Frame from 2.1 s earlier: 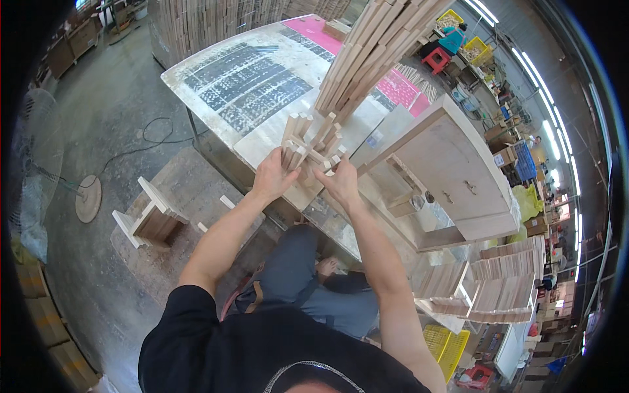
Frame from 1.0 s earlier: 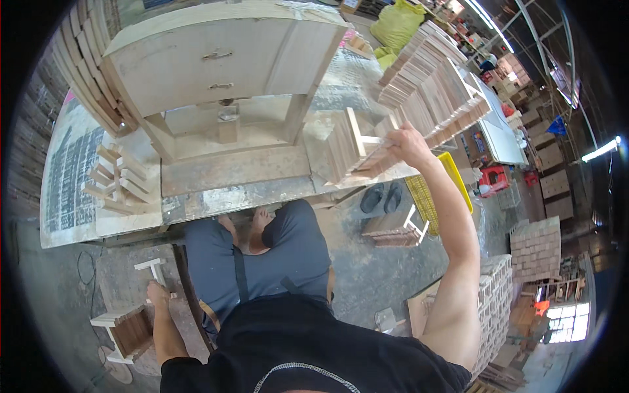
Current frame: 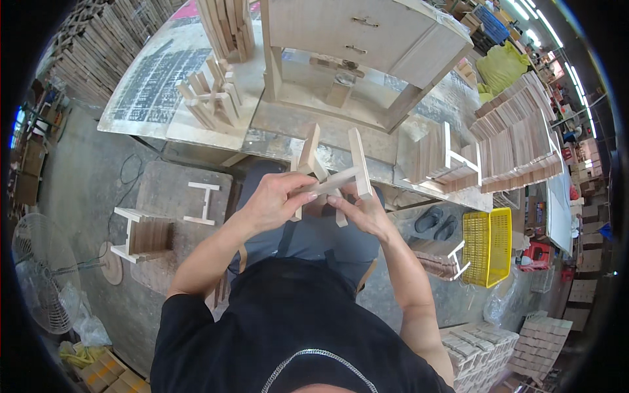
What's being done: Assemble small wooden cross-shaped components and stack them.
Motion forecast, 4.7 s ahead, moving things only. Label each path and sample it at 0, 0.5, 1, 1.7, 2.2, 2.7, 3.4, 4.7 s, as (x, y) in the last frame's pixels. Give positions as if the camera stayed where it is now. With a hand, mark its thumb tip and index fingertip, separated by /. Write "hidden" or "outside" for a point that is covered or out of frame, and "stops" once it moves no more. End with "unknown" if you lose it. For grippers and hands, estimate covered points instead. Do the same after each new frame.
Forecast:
H-shaped wooden piece: (334, 180) (331, 169) (333, 127) (335, 82) (330, 84) (333, 80) (329, 84) (203, 64)
H-shaped wooden piece: (317, 169) (318, 155) (341, 117) (355, 78) (358, 77) (353, 82) (356, 82) (172, 66)
left hand: (311, 195)/(313, 183) (313, 177)/(317, 178) (311, 151)/(310, 139) (332, 91)/(317, 89) (329, 94)/(315, 96) (332, 87)/(320, 86) (327, 93)/(311, 94) (218, 112)/(191, 104)
right hand: (331, 200)/(331, 190) (328, 192)/(326, 188) (353, 136)/(333, 144) (352, 98)/(366, 103) (350, 101)/(361, 102) (350, 96)/(364, 101) (350, 101)/(363, 104) (240, 52)/(239, 43)

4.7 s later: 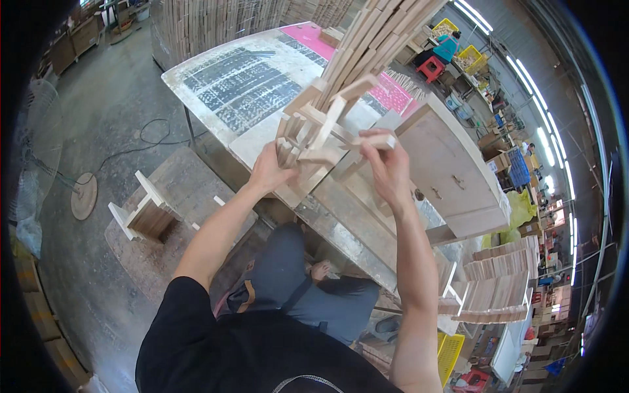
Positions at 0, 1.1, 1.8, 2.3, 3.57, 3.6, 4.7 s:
H-shaped wooden piece: (327, 126) (308, 144) hidden hidden hidden hidden hidden
H-shaped wooden piece: (334, 130) (313, 151) hidden hidden hidden hidden hidden
H-shaped wooden piece: (218, 201) (218, 201) (218, 201) (218, 201) (303, 285) (320, 294) (359, 266)
H-shaped wooden piece: (454, 294) (454, 294) (454, 294) (444, 286) (350, 251) stops
left hand: (295, 164)/(276, 138) (297, 173)/(280, 148) (291, 169)/(280, 150) (206, 206)/(196, 191) (264, 289)/(267, 276) (286, 301)/(291, 288) (334, 262)/(333, 260)
right hand: (364, 143)/(367, 133) (338, 141)/(332, 156) (350, 259)/(355, 246) (449, 301)/(454, 291) (352, 274)/(352, 266) (347, 273)/(346, 265) (347, 275)/(344, 268)

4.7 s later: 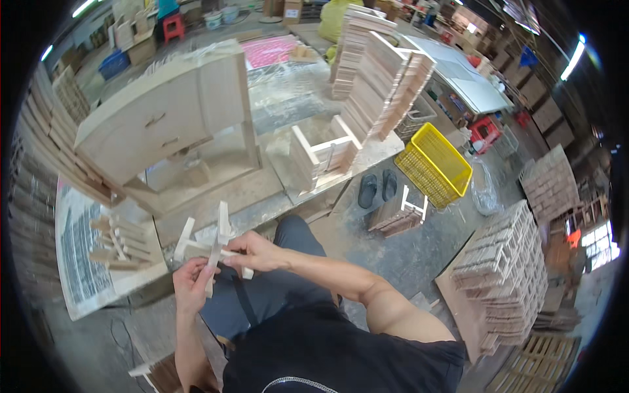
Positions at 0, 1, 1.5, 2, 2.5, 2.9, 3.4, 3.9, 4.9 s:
H-shaped wooden piece: (215, 252) (224, 244) (219, 226) (196, 173) (190, 163) (190, 164) (193, 161) (173, 249) (97, 225)
H-shaped wooden piece: (209, 250) (214, 251) (226, 222) (203, 173) (209, 155) (209, 156) (207, 154) (185, 233) (102, 218)
left hand: (210, 267)/(213, 264) (221, 265)/(221, 258) (217, 252)/(208, 242) (195, 195)/(192, 197) (192, 171)/(185, 173) (193, 172)/(186, 174) (192, 168)/(185, 172) (161, 258)/(172, 257) (142, 249)/(121, 248)
right hand: (226, 263)/(222, 259) (218, 257)/(225, 264) (224, 217)/(234, 234) (225, 187)/(238, 181) (218, 162)/(229, 158) (219, 164)/(230, 160) (220, 163)/(229, 158) (244, 230)/(213, 233) (94, 191)/(97, 183)

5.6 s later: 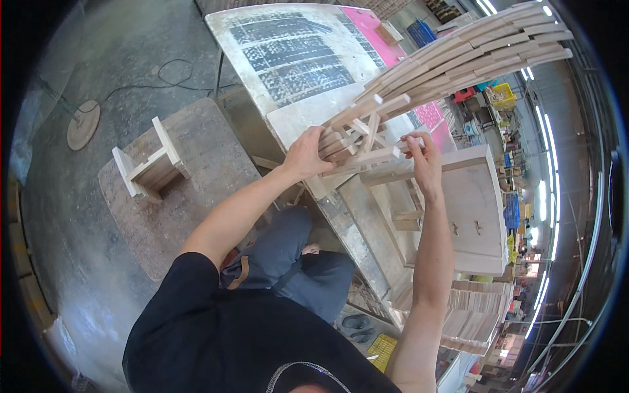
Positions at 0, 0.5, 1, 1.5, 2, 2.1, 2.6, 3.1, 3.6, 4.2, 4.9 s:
H-shaped wooden piece: (371, 133) (373, 135) (365, 135) (362, 138) (365, 138) (360, 139) (359, 137) (353, 141) (351, 137) (349, 141) hidden
H-shaped wooden piece: (377, 138) (380, 140) (372, 139) (370, 145) (373, 142) (369, 144) (365, 145) (358, 150) (355, 145) (354, 147) hidden
left hand: (331, 163)/(322, 130) (335, 165)/(325, 132) (328, 167)/(322, 134) (352, 93)/(364, 119) (354, 92)/(363, 115) (352, 94)/(361, 116) (339, 168)/(329, 124) (341, 174)/(323, 131) (340, 171)/(324, 132) (331, 167)/(316, 126) (333, 168)/(317, 130)
right hand: (410, 137)/(406, 138) (413, 138)/(409, 138) (401, 142)/(402, 142) (402, 145)/(403, 145) (403, 142)/(405, 141) (396, 142)/(399, 140) (390, 146)/(391, 147) (377, 146)/(385, 153) (377, 140)/(384, 147) (373, 157)/(389, 142) (336, 168)/(368, 151)

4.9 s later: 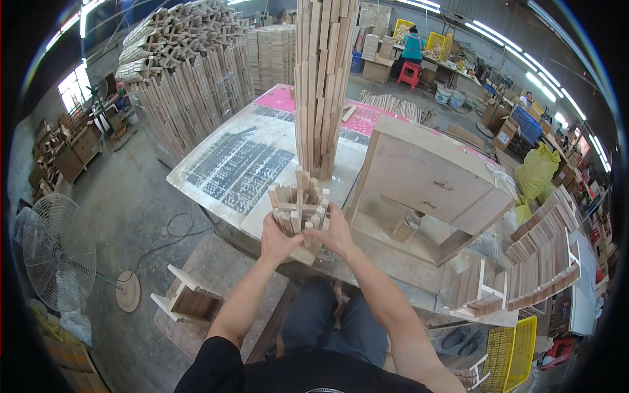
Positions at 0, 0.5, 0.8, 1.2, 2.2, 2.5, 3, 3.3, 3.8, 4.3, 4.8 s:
short stack of nested wooden crosses: (299, 208) (280, 195) (279, 176) (262, 169) (285, 178) (264, 183) (175, 66) outside outside outside outside
left hand: (305, 232)/(277, 212) (291, 214)/(268, 203) (286, 197)/(263, 188) (269, 195)/(249, 182) (292, 202)/(270, 191) (278, 209)/(256, 200) (172, 90)/(155, 82) (152, 1)/(149, 6) outside outside outside
right hand: (305, 231)/(325, 199) (263, 328)/(255, 298) outside (367, 326)/(371, 314) (416, 356)/(422, 345) (480, 217)/(483, 193) (343, 9)/outside (325, 9)/outside (321, 11)/(349, 6) (324, 15)/(354, 9) (331, 18)/(360, 12)

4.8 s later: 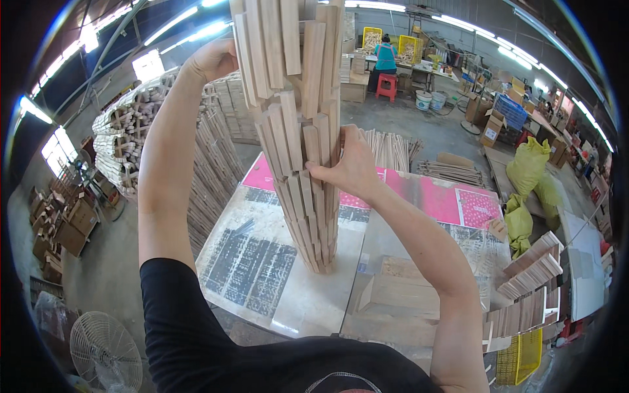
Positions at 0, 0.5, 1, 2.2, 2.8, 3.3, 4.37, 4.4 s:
short stack of nested wooden crosses: (287, 49) (286, 54) (295, 62) (299, 77) (321, 140) (321, 53) (398, 62) (394, 58)
tall stack of nested wooden crosses: (305, 187) (305, 187) (305, 187) (305, 187) (313, 206) (320, 167) (379, 192) (378, 188)
left hand: (233, 52)/(255, 45) (237, 62)/(262, 55) (253, 58)/(274, 56) (304, 59)/(239, 41) (269, 288)/(261, 284) (282, 289)/(293, 298) (306, 255)/(325, 257) (305, 253)/(325, 255)
right hand: (311, 167)/(342, 137) (312, 168)/(344, 138) (317, 168)/(347, 139) (318, 167)/(347, 137) (322, 189)/(314, 136) (326, 152)/(342, 113) (421, 147)/(397, 131) (422, 144)/(397, 128)

